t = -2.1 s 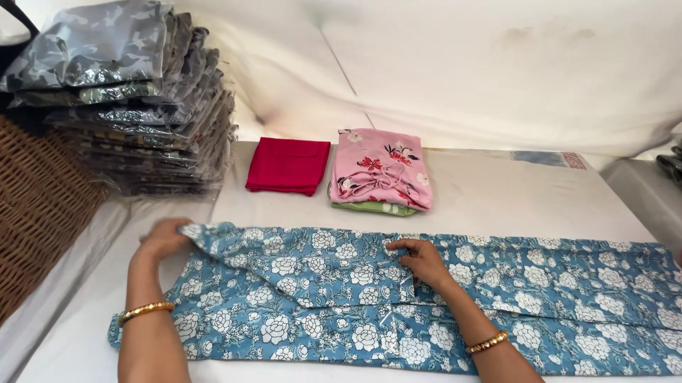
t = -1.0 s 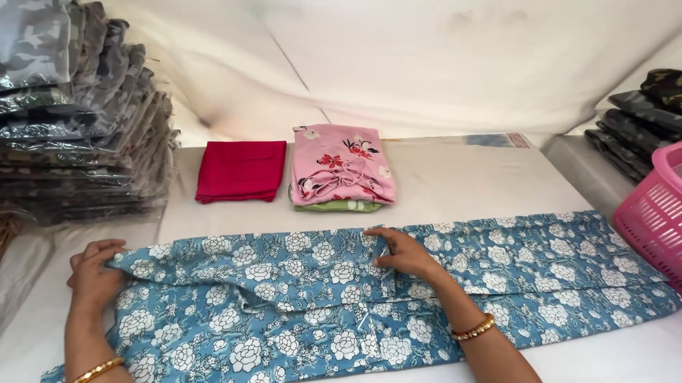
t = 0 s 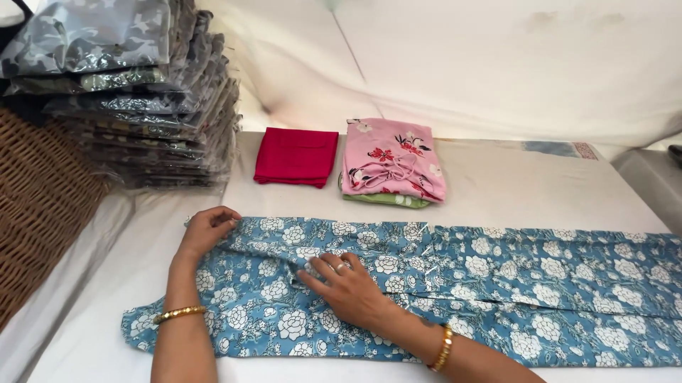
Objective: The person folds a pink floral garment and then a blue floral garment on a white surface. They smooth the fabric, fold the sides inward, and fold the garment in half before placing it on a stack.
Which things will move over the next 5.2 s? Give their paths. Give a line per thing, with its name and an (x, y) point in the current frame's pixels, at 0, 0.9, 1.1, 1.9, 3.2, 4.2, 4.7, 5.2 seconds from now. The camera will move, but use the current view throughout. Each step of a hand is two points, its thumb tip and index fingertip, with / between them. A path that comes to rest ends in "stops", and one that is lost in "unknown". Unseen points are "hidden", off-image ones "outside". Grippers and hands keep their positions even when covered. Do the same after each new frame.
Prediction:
blue floral garment: (416, 294) (414, 289) (416, 293) (418, 289) (407, 280) (413, 288) (423, 287) (414, 286)
left hand: (235, 223)/(238, 219) (232, 222)/(235, 215) (234, 220)/(234, 212) (251, 257)/(243, 212) (150, 311)/(130, 291) (141, 323)/(145, 314) (152, 335)/(152, 315) (136, 334)/(147, 310)
right hand: (328, 287)/(302, 271) (345, 284)/(341, 265) (419, 244)/(427, 223) (418, 249)/(426, 217) (377, 282)/(374, 249) (335, 355)/(321, 323) (350, 330)/(345, 320) (421, 331)/(401, 313)

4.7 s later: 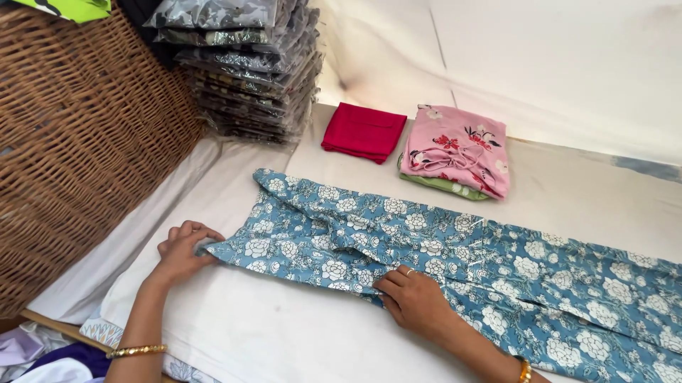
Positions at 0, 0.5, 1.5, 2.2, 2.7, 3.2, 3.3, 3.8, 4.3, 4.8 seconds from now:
left hand: (216, 259)/(218, 243) (203, 256)/(215, 239) (306, 280)/(304, 268) (311, 238)/(328, 220) (258, 268)/(265, 224) (222, 249)/(223, 249) (217, 243)/(218, 243) (219, 253)/(226, 234) (228, 258)/(231, 235) (309, 267)/(324, 255)
right hand: (382, 297)/(379, 288) (452, 319)/(435, 297) (522, 327)/(522, 308) (634, 364)/(625, 341) (562, 340)/(555, 312) (490, 325)/(480, 287) (466, 327)/(458, 284) (450, 343)/(442, 302) (460, 259)/(458, 239) (513, 333)/(522, 321)

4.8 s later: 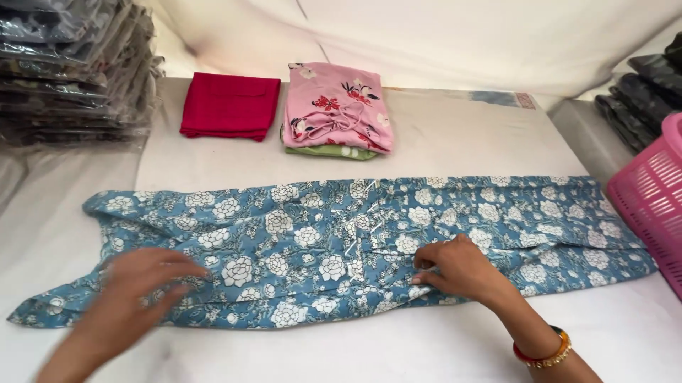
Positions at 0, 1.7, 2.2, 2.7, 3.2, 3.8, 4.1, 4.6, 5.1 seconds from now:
blue floral garment: (368, 245) (355, 252) (371, 247) (359, 257) (358, 262) (362, 249) (364, 244) (367, 243) (374, 247)
right hand: (412, 284)/(418, 269) (573, 275)/(564, 251) (657, 268)/outside (603, 277)/(597, 258) (549, 278)/(514, 255) (680, 310)/(667, 303) outside (662, 277)/outside (620, 268)/(635, 249)

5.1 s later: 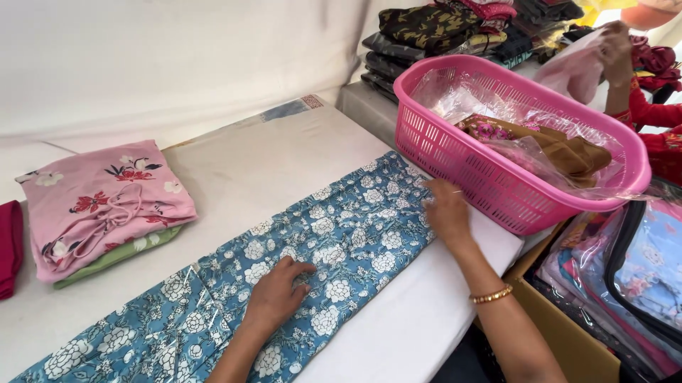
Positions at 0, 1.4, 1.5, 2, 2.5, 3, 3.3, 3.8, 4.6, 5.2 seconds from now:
blue floral garment: (218, 324) (205, 363) (194, 372) (200, 372) (211, 365) (206, 379) outside (204, 373) (214, 355) (220, 348)
left hand: (307, 288)/(313, 270) outside outside outside outside outside outside outside outside outside
right hand: (421, 208)/(423, 188) (214, 367)/(201, 352) (191, 376)/(173, 360) (177, 380)/outside outside (145, 323)/(126, 323) (198, 349)/(164, 363) (227, 354)/(209, 358) outside outside

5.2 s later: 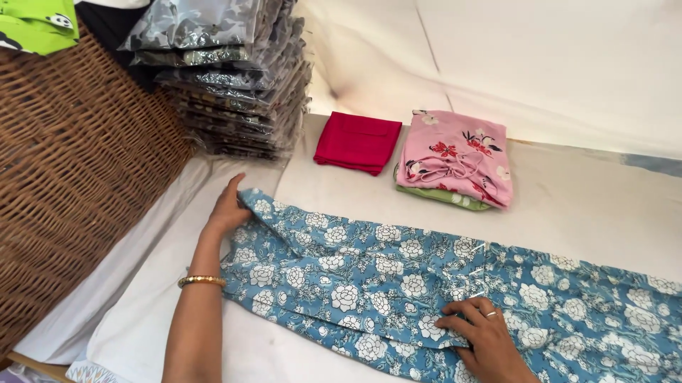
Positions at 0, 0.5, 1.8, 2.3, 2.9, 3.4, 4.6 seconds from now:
blue floral garment: (464, 305) (465, 305) (474, 312) (471, 317) (467, 317) (473, 310) (474, 304)
left hand: (250, 211)/(244, 176) (237, 210)/(237, 193) (198, 271)/(217, 255) (346, 268)/(344, 261) (355, 264)/(351, 252) (372, 283)/(379, 248) outside/(556, 362)
right hand: (455, 352)/(436, 322) (455, 349)/(438, 320) (470, 374)/(453, 358) (464, 302)/(467, 282) (465, 298)/(465, 282) (497, 293)/(501, 261) outside

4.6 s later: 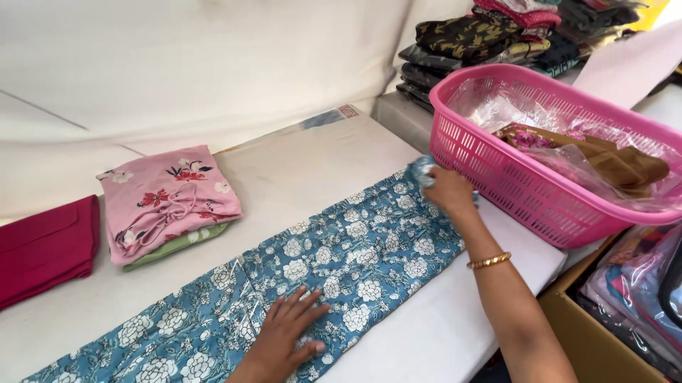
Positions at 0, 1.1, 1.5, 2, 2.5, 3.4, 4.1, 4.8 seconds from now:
blue floral garment: (256, 314) (251, 319) (243, 321) (209, 345) (163, 382) outside outside outside
left hand: (325, 345)/(327, 306) (304, 316)/(310, 306) (305, 316)/(312, 304) (287, 284)/(292, 270) (223, 299)/(198, 265) (150, 377)/(130, 341) outside/(189, 359) outside
right hand: (424, 194)/(426, 178) (429, 280)/(403, 253) (411, 231)/(408, 213) (357, 235)/(341, 192) (286, 281)/(266, 227) (275, 304)/(270, 255) (194, 317)/(178, 278) outside

